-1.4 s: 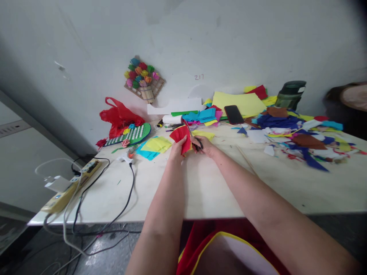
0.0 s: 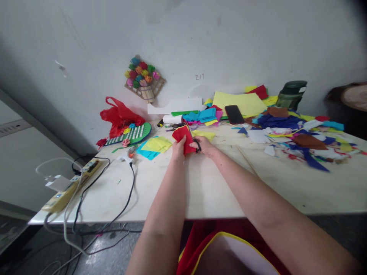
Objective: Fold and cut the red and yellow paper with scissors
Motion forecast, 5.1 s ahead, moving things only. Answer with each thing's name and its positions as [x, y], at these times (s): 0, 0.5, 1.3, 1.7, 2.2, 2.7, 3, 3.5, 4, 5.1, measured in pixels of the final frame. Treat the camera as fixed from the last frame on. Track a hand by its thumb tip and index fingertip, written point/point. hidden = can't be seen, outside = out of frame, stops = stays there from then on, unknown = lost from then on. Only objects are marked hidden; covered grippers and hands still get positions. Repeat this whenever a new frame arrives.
red and yellow paper stack: [184, 139] [181, 142] [181, 145] [180, 145] [181, 146] [182, 145] stops
left hand: [201, 138]/[200, 138] [192, 135]/[195, 136] [193, 136]/[193, 138] [194, 136]/[193, 139] stops

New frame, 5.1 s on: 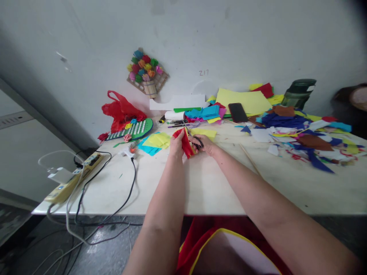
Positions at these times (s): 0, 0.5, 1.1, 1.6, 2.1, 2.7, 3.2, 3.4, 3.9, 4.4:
red and yellow paper stack: [185, 143] [185, 142] [185, 141] [187, 142] [191, 143] [193, 137] [193, 138] stops
black-handled scissors: [193, 137] [193, 136] [201, 133] [205, 140] [204, 145] hidden hidden hidden hidden hidden
right hand: [201, 140]/[207, 145] [201, 141]/[208, 143] [212, 141]/[216, 139] [219, 145]/[221, 139] [209, 134]/[209, 138] [216, 130]/[219, 136] [219, 129]/[215, 132] [218, 128]/[216, 130] [217, 131]/[217, 129] [214, 134]/[215, 131]

